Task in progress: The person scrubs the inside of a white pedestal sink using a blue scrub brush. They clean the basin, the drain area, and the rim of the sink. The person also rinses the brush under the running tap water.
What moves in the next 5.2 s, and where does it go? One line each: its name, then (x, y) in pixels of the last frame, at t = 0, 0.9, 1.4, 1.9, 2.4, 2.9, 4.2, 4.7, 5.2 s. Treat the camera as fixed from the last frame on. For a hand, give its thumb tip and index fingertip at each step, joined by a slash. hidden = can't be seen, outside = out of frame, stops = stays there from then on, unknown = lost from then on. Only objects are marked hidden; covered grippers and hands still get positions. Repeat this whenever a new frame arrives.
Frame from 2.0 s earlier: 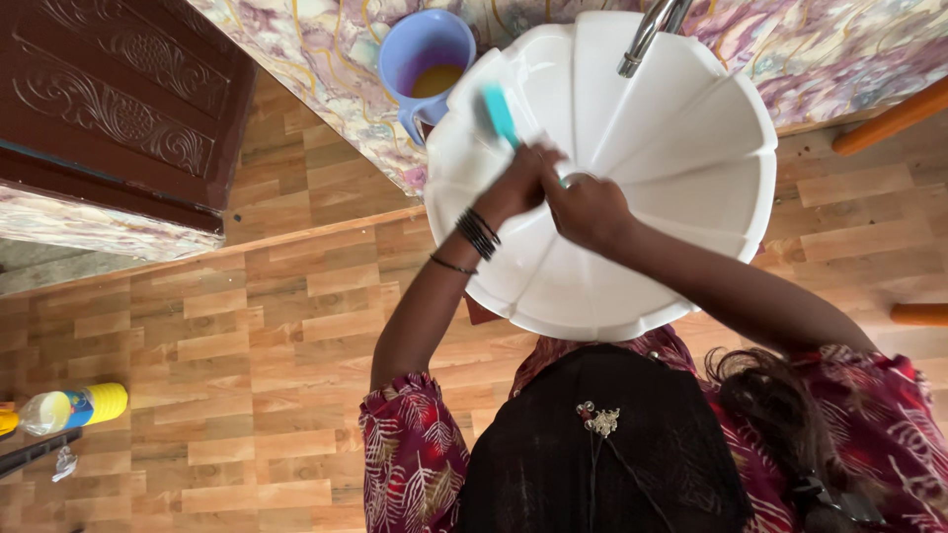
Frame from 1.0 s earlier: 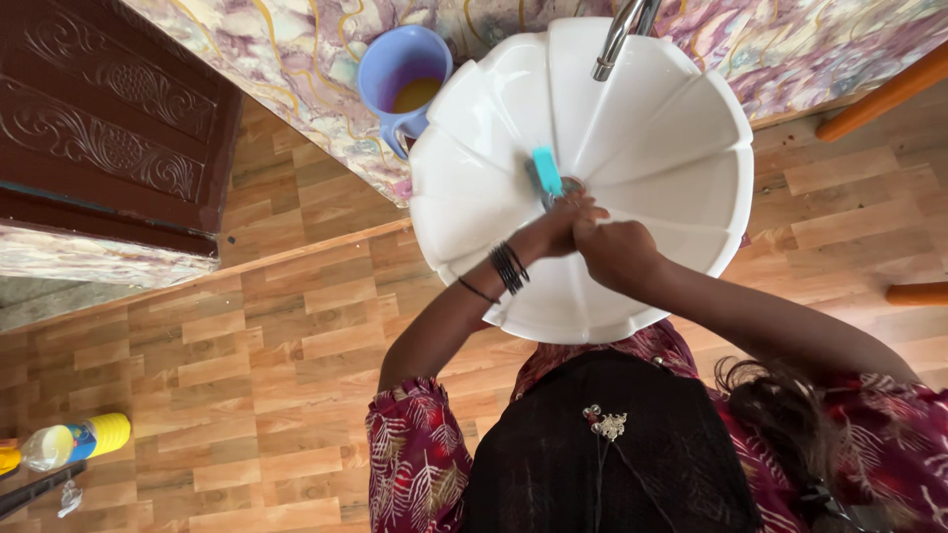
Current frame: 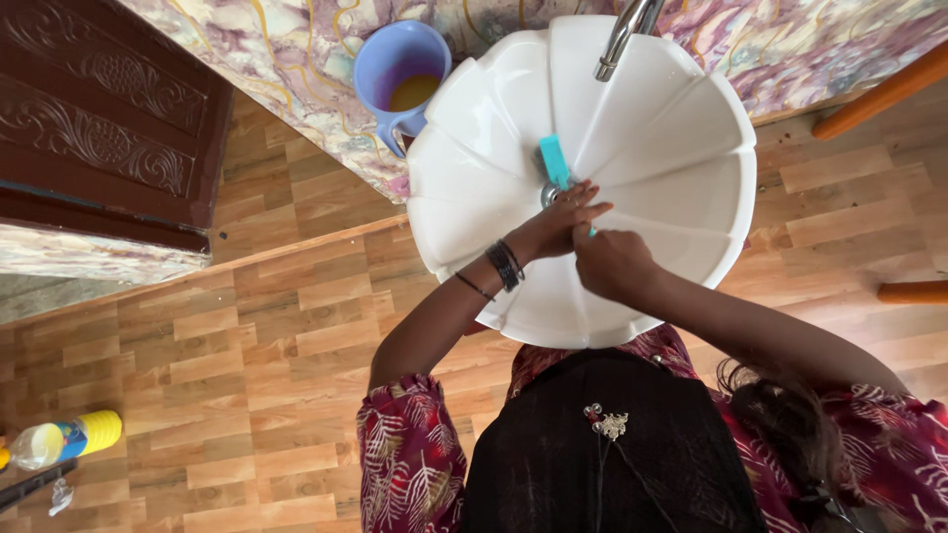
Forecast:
turquoise scrub brush: (567, 191) (543, 87) (562, 213) (533, 81) (509, 112) (552, 83) (587, 208) (584, 208) (578, 213)
left hand: (592, 230)/(605, 205) (559, 128)/(582, 107) (578, 239)/(596, 225) (554, 126)/(547, 77) (536, 150)/(521, 111) (561, 117)/(562, 84) (592, 226)/(587, 216) (589, 225)/(584, 209) (587, 234)/(580, 211)
right hand: (590, 256)/(594, 231) (567, 165)/(571, 147) (587, 264)/(592, 244) (546, 160)/(551, 135) (546, 182)/(544, 160) (575, 153)/(581, 142) (619, 243)/(606, 226) (608, 247)/(600, 233) (611, 267)/(598, 246)

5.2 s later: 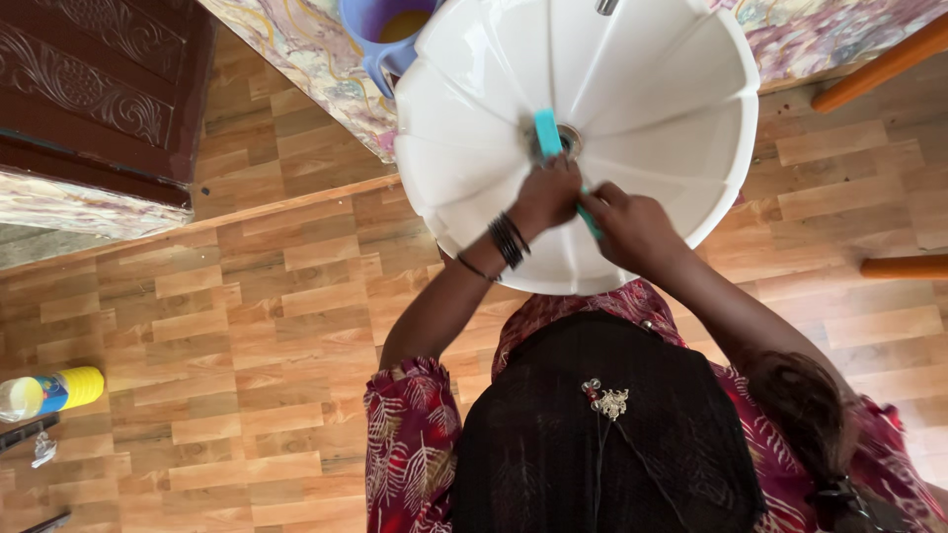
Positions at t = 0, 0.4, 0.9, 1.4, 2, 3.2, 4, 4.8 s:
turquoise scrub brush: (563, 167) (605, 231) (619, 221) (648, 220) (660, 204) (739, 125) (734, 106) (616, 118)
left hand: (572, 192)/(567, 168) (608, 247)/(586, 240) (623, 240)/(604, 230) (661, 242)/(636, 233) (672, 224)/(641, 226) (748, 151)/(714, 150) (695, 139)/(704, 97) (603, 143)/(595, 129)
right hand: (594, 222)/(582, 200) (631, 255)/(614, 233) (646, 222)/(637, 209) (683, 227)/(660, 210) (685, 210)/(658, 192) (787, 89)/(759, 88) (799, 33)/(736, 50) (670, 76)/(653, 83)

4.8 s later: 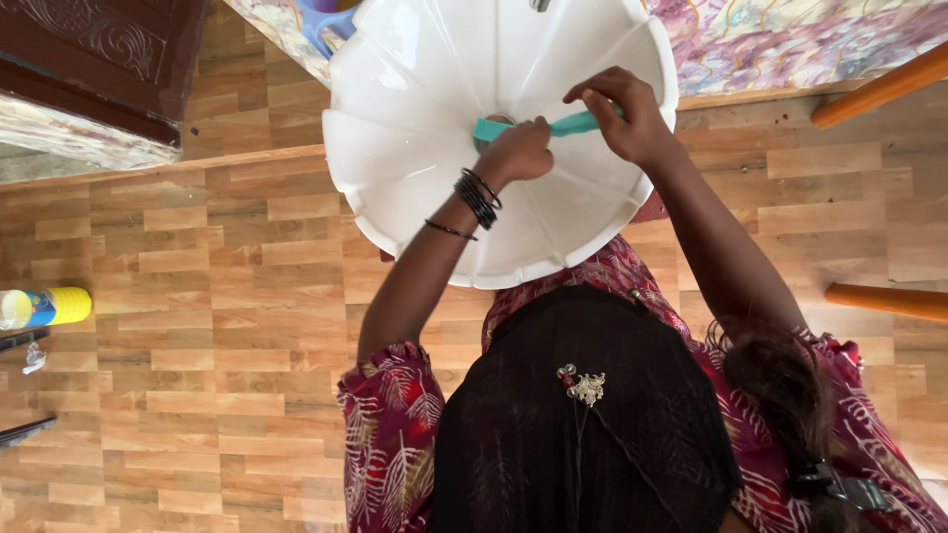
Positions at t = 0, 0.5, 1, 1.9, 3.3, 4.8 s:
turquoise scrub brush: (548, 127) (613, 150) (663, 109) (563, 98) (701, 163) (659, 140)
left hand: (543, 150)/(540, 134) (605, 178)/(579, 169) (666, 156)/(654, 91) (589, 111)/(553, 83) (709, 226)/(696, 143) (666, 200)/(662, 128)
right hand: (585, 93)/(571, 98) (640, 69)/(617, 83) (710, 37)/(660, 46) (619, 81)/(592, 84) (820, 222)/(744, 213) (658, 207)/(671, 170)

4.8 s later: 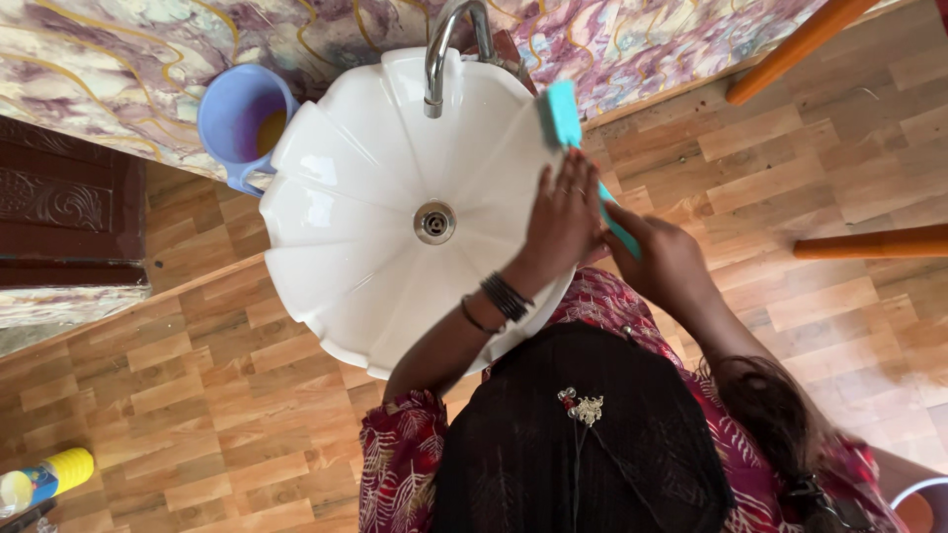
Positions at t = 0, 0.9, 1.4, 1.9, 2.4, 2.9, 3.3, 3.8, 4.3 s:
turquoise scrub brush: (590, 175) (609, 271) (589, 261) (589, 254) (585, 275) (545, 363) (539, 376) (466, 449) (399, 483)
left hand: (615, 223)/(591, 161) (625, 321)/(608, 260) (605, 325)/(602, 285) (609, 288)/(606, 274) (600, 308)/(600, 301) (581, 383)/(572, 380) (572, 394)/(562, 391) (504, 466)/(498, 465) (431, 504)/(424, 504)
right hand: (606, 237)/(607, 201) (634, 336)/(637, 300) (604, 326)/(610, 295) (585, 315)/(595, 292) (583, 347)/(590, 320) (553, 449)/(557, 419) (548, 458)/(551, 430) outside/(475, 512) outside

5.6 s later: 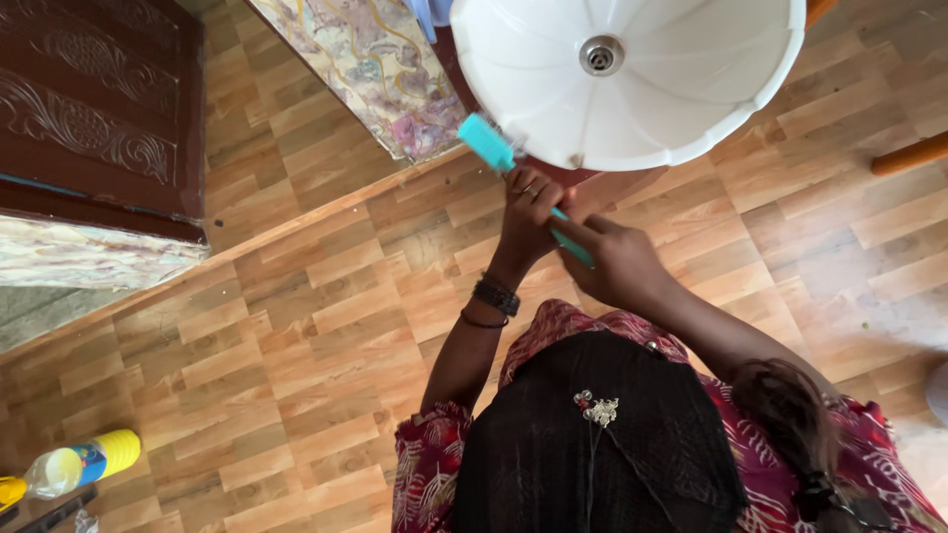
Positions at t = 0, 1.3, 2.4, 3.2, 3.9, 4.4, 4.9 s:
turquoise scrub brush: (526, 187) (572, 132) (587, 42) outside outside outside outside
left hand: (568, 190)/(553, 207) (610, 147)/(595, 154) (629, 46)/(602, 34) (596, 34)/outside (598, 9)/outside outside outside
right hand: (563, 250)/(551, 215) (612, 209)/(596, 161) (645, 77)/(627, 41) (633, 20)/outside (633, 1)/outside outside outside

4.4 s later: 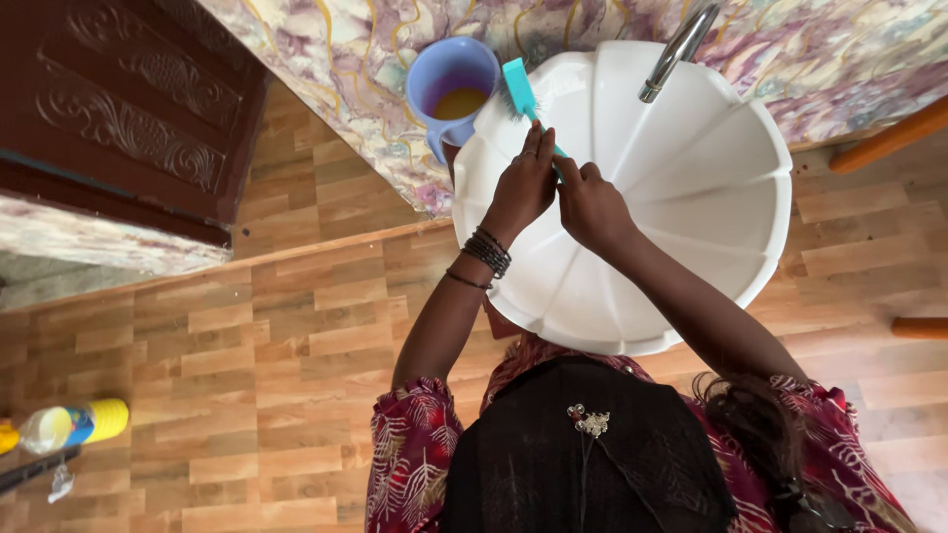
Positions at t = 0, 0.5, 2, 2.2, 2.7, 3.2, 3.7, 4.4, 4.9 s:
turquoise scrub brush: (541, 127) (544, 100) (605, 131) (628, 158) (703, 161) (699, 147) (670, 193) (650, 230) (629, 248)
left hand: (550, 172)/(547, 130) (552, 138)/(552, 101) (594, 175)/(613, 130) (613, 212)/(637, 159) (677, 230)/(710, 173) (700, 209)/(713, 156) (677, 257)/(667, 203) (593, 243)/(579, 213) (648, 256)/(628, 230)
right hand: (563, 188)/(562, 160) (565, 152)/(561, 129) (597, 196)/(606, 153) (624, 228)/(630, 186) (713, 234)/(716, 188) (724, 212)/(719, 167) (705, 235)/(685, 202) (708, 260)/(681, 230) (690, 261)/(655, 240)

